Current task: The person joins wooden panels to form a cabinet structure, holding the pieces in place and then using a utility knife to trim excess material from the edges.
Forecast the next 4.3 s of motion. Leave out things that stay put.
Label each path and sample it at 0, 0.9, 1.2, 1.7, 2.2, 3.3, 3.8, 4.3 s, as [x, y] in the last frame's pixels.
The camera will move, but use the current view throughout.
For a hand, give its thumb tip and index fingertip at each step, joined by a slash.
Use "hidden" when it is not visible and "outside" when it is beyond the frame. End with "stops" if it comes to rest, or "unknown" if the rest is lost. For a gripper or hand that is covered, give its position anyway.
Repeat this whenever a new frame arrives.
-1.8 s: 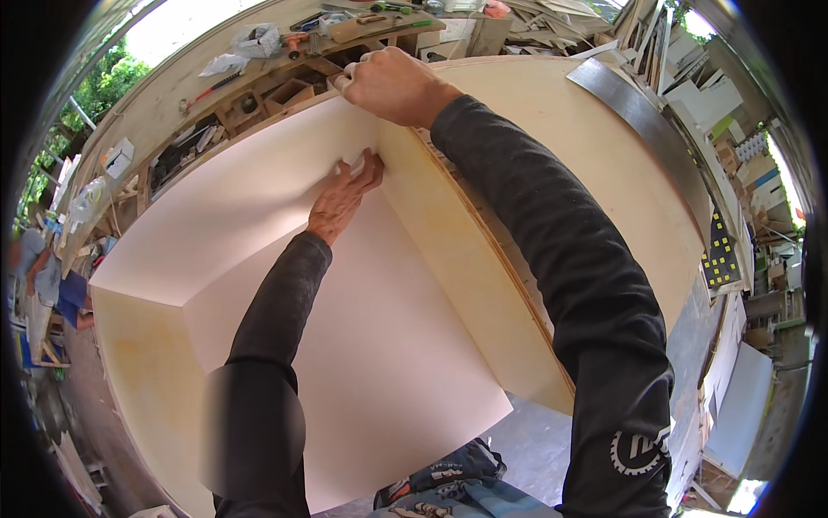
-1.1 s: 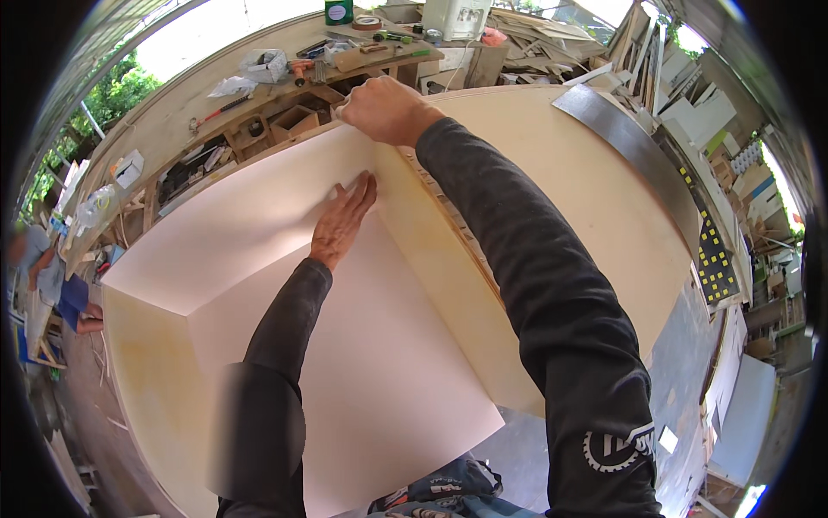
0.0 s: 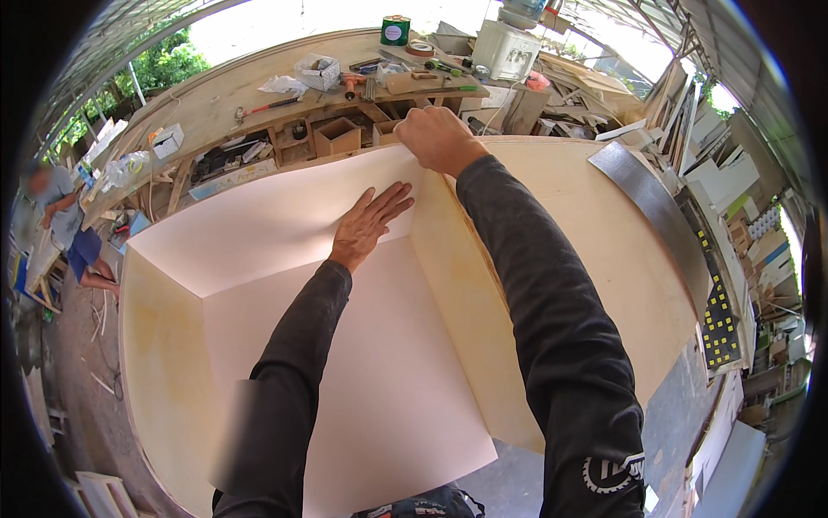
white laminate sheet: [274, 220] [279, 222] [274, 226] [267, 226] [270, 225] [259, 229] [262, 233] [266, 227]
left hand: [388, 230]/[408, 195] [373, 223]/[370, 186] [341, 226]/[310, 185] [287, 259]/[268, 233] [273, 275]/[255, 250] [201, 269]/[204, 277] [205, 277]/[211, 275] [184, 219]/[161, 241]
right hand: [415, 140]/[415, 138] [395, 163]/[393, 154] [392, 164]/[392, 149] [395, 163]/[398, 151] [366, 187]/[368, 158] [379, 184]/[384, 160] stops

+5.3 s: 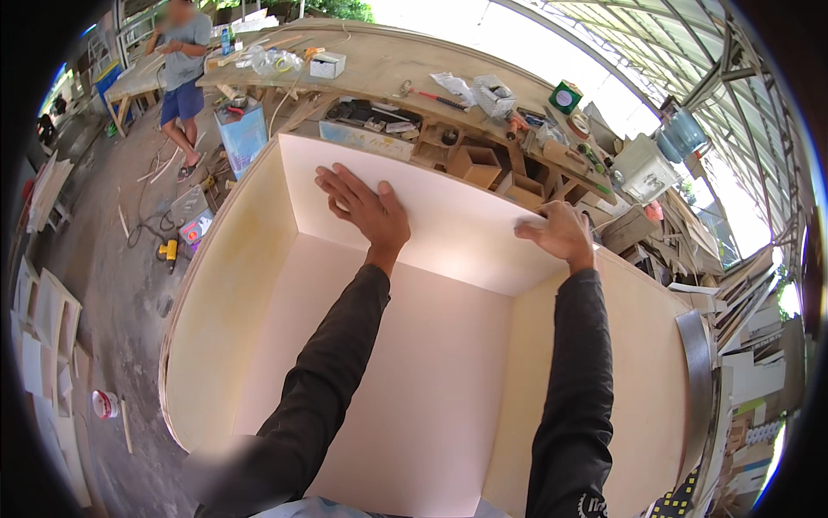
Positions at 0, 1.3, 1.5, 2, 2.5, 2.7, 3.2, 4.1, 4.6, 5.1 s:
left hand: [384, 183]/[336, 169] [374, 199]/[321, 189] [369, 205]/[324, 208] [393, 236]/[361, 242] [339, 324]/[326, 296] [340, 334]/[325, 305] [330, 332]/[321, 303] [340, 334]/[327, 304] [343, 329]/[331, 300] [347, 336]/[333, 307]
right hand: [521, 233]/[540, 224] [519, 232]/[540, 226] [524, 234]/[542, 227] [511, 224]/[533, 218] [511, 229]/[559, 236] [459, 199]/[514, 220] [346, 207]/[370, 175] [466, 259]/[476, 277] [422, 264]/[432, 263] [384, 184]/[432, 176]

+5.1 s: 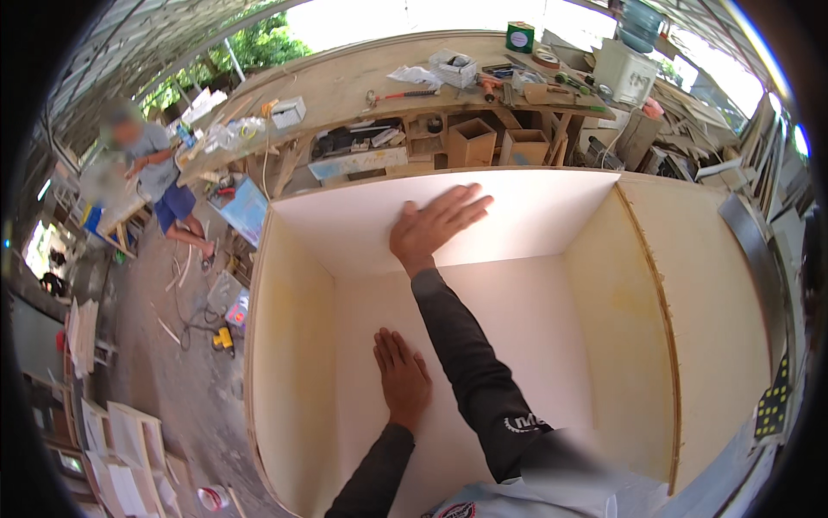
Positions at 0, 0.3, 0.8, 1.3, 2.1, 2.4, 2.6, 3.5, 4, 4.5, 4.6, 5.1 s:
white laminate sheet with dark brown back: hidden hidden hidden [650, 432] [650, 432] [650, 432] [650, 432] [663, 463] outside outside outside outside
left hand: [420, 354]/[396, 332] [415, 354]/[394, 333] [403, 350]/[389, 328] [397, 326]/[383, 308] [469, 472]/[459, 449] outside unknown
right hand: [394, 200]/[434, 172] [326, 257]/[303, 239] [395, 287]/[382, 271] [476, 399]/[498, 370] [714, 456]/[714, 452] [740, 408]/[733, 410] [705, 401]/[696, 407] [688, 470]/[685, 464] outside unknown

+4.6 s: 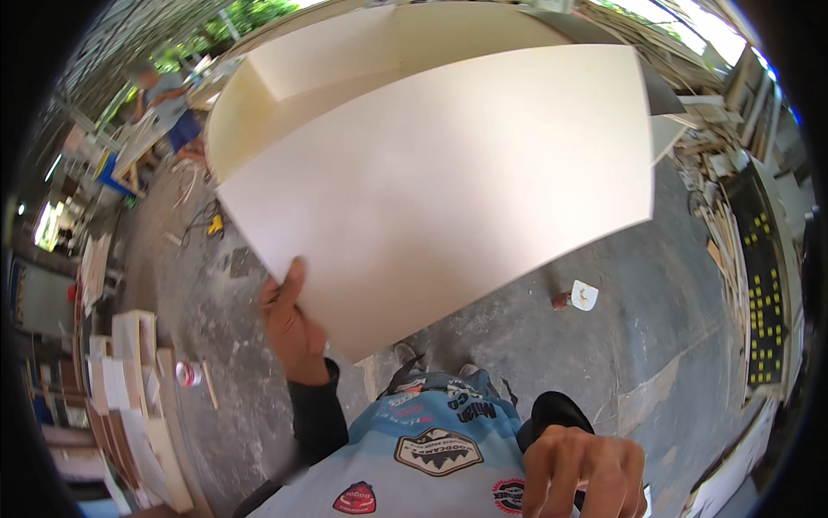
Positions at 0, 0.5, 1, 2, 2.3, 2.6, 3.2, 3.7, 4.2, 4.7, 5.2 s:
white laminate sheet with dark brown back: [440, 175] [462, 240] [430, 237] [428, 277] [410, 276] [347, 220] [258, 163] [285, 102] [359, 76] [384, 96] [366, 129]
left hand: [292, 266]/[298, 253] [342, 319]/[349, 305] [282, 343]/[285, 331] [267, 382]/[262, 367] [251, 378]/[248, 369] [208, 377]/[203, 368] [172, 356]/[169, 345] [159, 265]/[161, 260] [217, 154]/[217, 138] [319, 115]/[308, 95] [326, 95]/[320, 83]
right hand: outside outside [623, 281]/[649, 257] [582, 262]/[589, 253] [572, 246]/[574, 234] [538, 215]/[541, 191] [363, 186]/[395, 136] [297, 251]/[316, 202] [595, 250]/[601, 230] [681, 218]/[674, 225] [419, 251]/[428, 256]

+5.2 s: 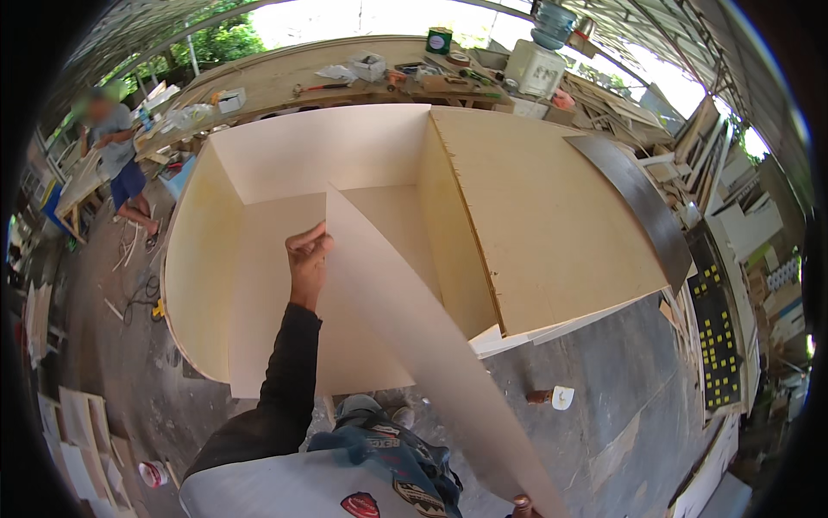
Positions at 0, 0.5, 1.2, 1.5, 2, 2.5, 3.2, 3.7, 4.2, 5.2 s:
white laminate sheet with dark brown back: [433, 356] [438, 281] [455, 254] [461, 249] [465, 253] [464, 250] [469, 247] [474, 245] [477, 249] [473, 254]
left hand: [335, 241]/[327, 221] [426, 190]/[424, 172] [438, 195]/[434, 184] [445, 195]/[439, 181] [451, 199]/[442, 181] [452, 197]/[439, 175] [452, 181]/[435, 163] [444, 180]/[429, 167] [439, 189]/[430, 181] [425, 189]/[426, 191]
right hand: [512, 498]/[510, 490] [430, 413]/[445, 403] [461, 385]/[474, 380] [465, 377]/[478, 372] [474, 373]/[478, 370] [475, 370]/[484, 364] [489, 372]/[504, 364] [488, 377]/[509, 365] [491, 370]/[513, 361] [485, 362]/[496, 354]

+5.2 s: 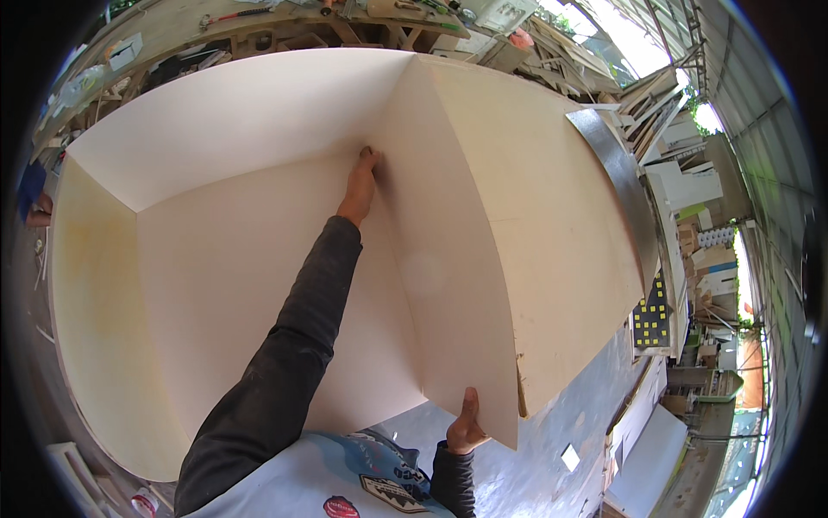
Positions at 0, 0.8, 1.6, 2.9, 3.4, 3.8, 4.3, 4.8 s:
white laminate sheet with dark brown back: [446, 253] [439, 254] [442, 252] [437, 268] [438, 267] [421, 279] [419, 266] [438, 243]
left hand: [374, 153]/[372, 151] [412, 288]/[399, 258] [432, 374]/[421, 343] [435, 403]/[422, 359] [416, 406]/[413, 364] [424, 403]/[430, 357] [421, 336]/[409, 312] [440, 189]/[420, 149]
right hand: [473, 389]/[484, 380] [465, 380]/[469, 373] [465, 379]/[471, 373] [463, 392]/[471, 386] [461, 386]/[467, 381] [449, 392]/[459, 387] stops

